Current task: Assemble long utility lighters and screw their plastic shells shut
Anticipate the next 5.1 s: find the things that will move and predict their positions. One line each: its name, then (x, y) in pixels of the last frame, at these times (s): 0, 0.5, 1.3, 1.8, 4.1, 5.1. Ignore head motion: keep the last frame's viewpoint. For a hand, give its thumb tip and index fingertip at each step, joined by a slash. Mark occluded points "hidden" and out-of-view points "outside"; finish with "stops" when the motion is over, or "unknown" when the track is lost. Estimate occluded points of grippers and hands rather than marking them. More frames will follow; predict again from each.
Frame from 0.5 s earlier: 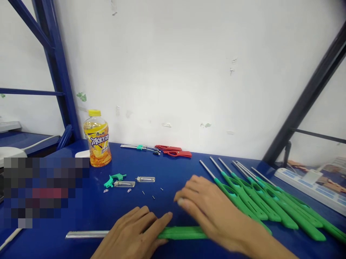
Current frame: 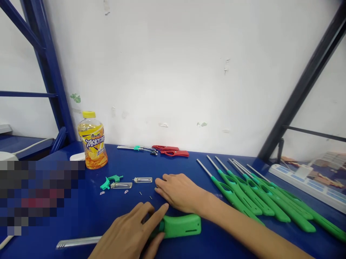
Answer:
green long utility lighter: (157, 228) (154, 220) (155, 215) stops
small purple-handled screwdriver: (217, 196) hidden hidden hidden (198, 177) (202, 183)
left hand: (156, 228)/(169, 208) (150, 224)/(169, 215) (154, 221)/(168, 208) (155, 223)/(169, 209) stops
right hand: (157, 191)/(161, 191) (177, 190)/(189, 197) (186, 203)/(196, 211) (183, 204)/(199, 205) (190, 168)/(183, 162) (201, 163)/(197, 187)

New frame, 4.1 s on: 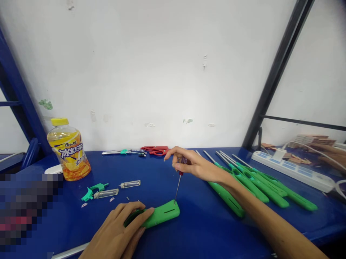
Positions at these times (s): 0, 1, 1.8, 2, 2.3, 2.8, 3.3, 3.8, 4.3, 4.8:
small purple-handled screwdriver: (181, 175) (180, 180) (183, 189) (179, 190) (180, 191) (182, 189) (181, 191) (180, 193) (179, 192) (178, 190)
right hand: (173, 167)/(166, 161) (179, 160)/(178, 185) (183, 177)/(176, 175) (182, 168)/(176, 183) (178, 186)/(169, 175) (182, 195)/(181, 177) (179, 193)/(178, 178) (178, 191)/(176, 181) (177, 180)/(172, 186) (177, 170)/(166, 184)

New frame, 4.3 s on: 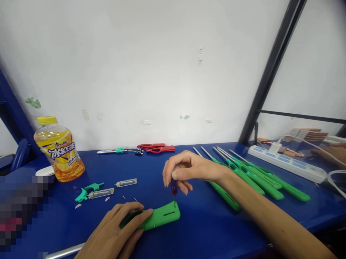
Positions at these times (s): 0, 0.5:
right hand: (172, 177)/(167, 184) (172, 167)/(161, 182)

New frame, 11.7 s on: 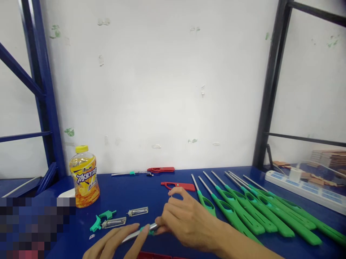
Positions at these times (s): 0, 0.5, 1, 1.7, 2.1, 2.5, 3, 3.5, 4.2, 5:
metal lighter nozzle tube with teal collar and wires: (144, 230) (138, 239) (128, 235) (128, 241) (129, 244) (130, 247) (130, 246) (122, 235) (130, 250) (135, 248)
red lighter shell half: (159, 256) (159, 256) (159, 256) outside outside outside outside outside outside outside
right hand: (156, 226)/(164, 224) (155, 233)/(164, 232) (161, 227)/(154, 215) (154, 253)/(172, 241) (152, 250)/(151, 229) (152, 240)/(151, 236) (153, 241)/(150, 235) (151, 258)/(157, 221) (166, 247)/(164, 246) (169, 242)/(167, 250)

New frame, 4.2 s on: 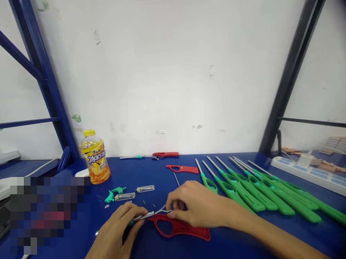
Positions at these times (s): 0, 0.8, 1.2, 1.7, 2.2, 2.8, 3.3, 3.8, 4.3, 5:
red lighter shell half: (180, 227) (182, 228) (183, 234) (176, 226) (177, 223) (178, 223) (177, 224) (177, 224) (177, 223) (172, 223)
left hand: (144, 217)/(148, 215) (144, 218)/(151, 214) (142, 216)/(148, 218) (141, 216)/(149, 216) (143, 220)/(150, 220) (145, 218)/(149, 225) (147, 220)/(147, 227) (147, 219)/(154, 221) (137, 226)/(149, 220) (144, 221)/(149, 218)
right hand: (170, 217)/(169, 216) (173, 213)/(171, 220) (170, 224)/(174, 224) (168, 258)/(173, 219) (169, 257)/(173, 217) (170, 257)/(174, 219) (170, 258)/(174, 222) (169, 253)/(173, 220) (168, 253)/(173, 220) (167, 220)/(183, 211)

